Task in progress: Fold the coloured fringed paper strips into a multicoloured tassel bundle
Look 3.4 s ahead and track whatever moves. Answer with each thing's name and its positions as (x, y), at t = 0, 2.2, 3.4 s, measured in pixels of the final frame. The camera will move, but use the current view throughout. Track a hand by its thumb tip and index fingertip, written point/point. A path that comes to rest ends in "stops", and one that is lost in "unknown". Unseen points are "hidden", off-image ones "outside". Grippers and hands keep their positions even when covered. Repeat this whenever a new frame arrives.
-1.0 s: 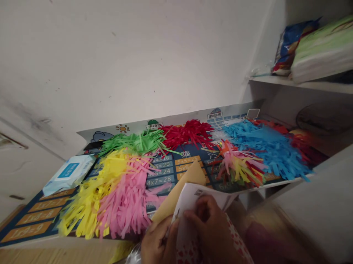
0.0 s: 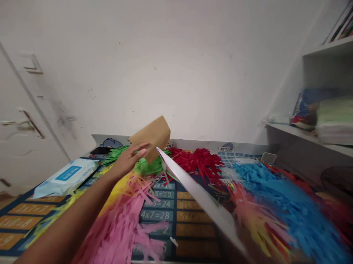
brown paper envelope: (151, 137) (161, 155) (161, 155)
white printed paper packet: (203, 199) (184, 194) (190, 210)
multicoloured tassel bundle: (258, 220) (207, 239) hidden
left hand: (143, 148)/(147, 146) (185, 230)/(194, 214) (197, 251)/(206, 244)
right hand: (219, 234)/(212, 227) (197, 218)/(199, 211) outside/(207, 261)

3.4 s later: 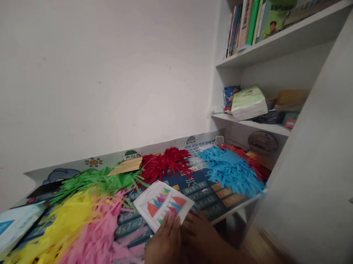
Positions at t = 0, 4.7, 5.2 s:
white printed paper packet: (164, 205) outside (173, 262)
left hand: (174, 235)/(181, 226) outside (151, 258)/(153, 252)
right hand: (185, 244)/(183, 238) (195, 259)/(197, 240) (192, 255)/(190, 243)

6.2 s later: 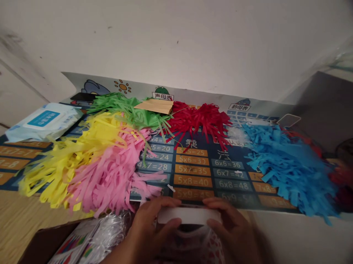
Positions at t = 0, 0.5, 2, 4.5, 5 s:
brown paper envelope: (155, 106) (155, 106) (155, 106) (162, 93) (165, 158)
white printed paper packet: (189, 224) (190, 231) (201, 239) hidden hidden
left hand: (175, 215)/(174, 210) (182, 230)/(184, 225) (191, 231)/(198, 200) (172, 162)/(178, 159) (146, 131)/(159, 139)
right hand: (210, 217)/(208, 213) (203, 232)/(196, 222) (203, 228)/(205, 226) (183, 92)/(180, 92) (192, 147)/(187, 140)

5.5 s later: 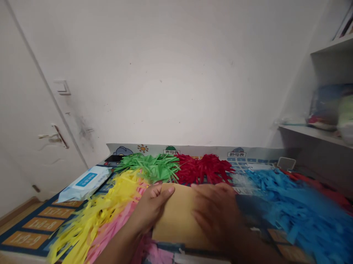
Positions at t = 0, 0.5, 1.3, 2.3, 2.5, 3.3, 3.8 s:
brown paper envelope: (182, 214) (181, 212) hidden (243, 171) stops
white printed paper packet: (190, 259) (190, 259) outside outside outside outside outside
left hand: (177, 186)/(182, 194) (177, 187)/(181, 196) outside/(212, 251) outside outside outside outside

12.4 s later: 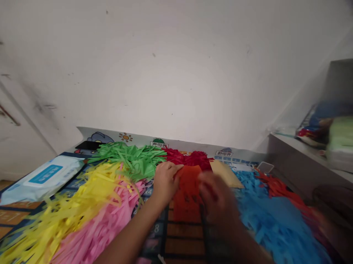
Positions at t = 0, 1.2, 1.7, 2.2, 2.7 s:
orange fringed paper strip: (188, 192) (194, 225) (192, 221) stops
left hand: (175, 173)/(184, 167) (186, 235)/(192, 231) (181, 212)/(178, 219) (181, 213)/(177, 219) (188, 233)/(185, 227)
right hand: (194, 186)/(187, 181) (205, 251)/(196, 230) (204, 216)/(203, 220) (204, 217)/(205, 223) (210, 234)/(201, 226)

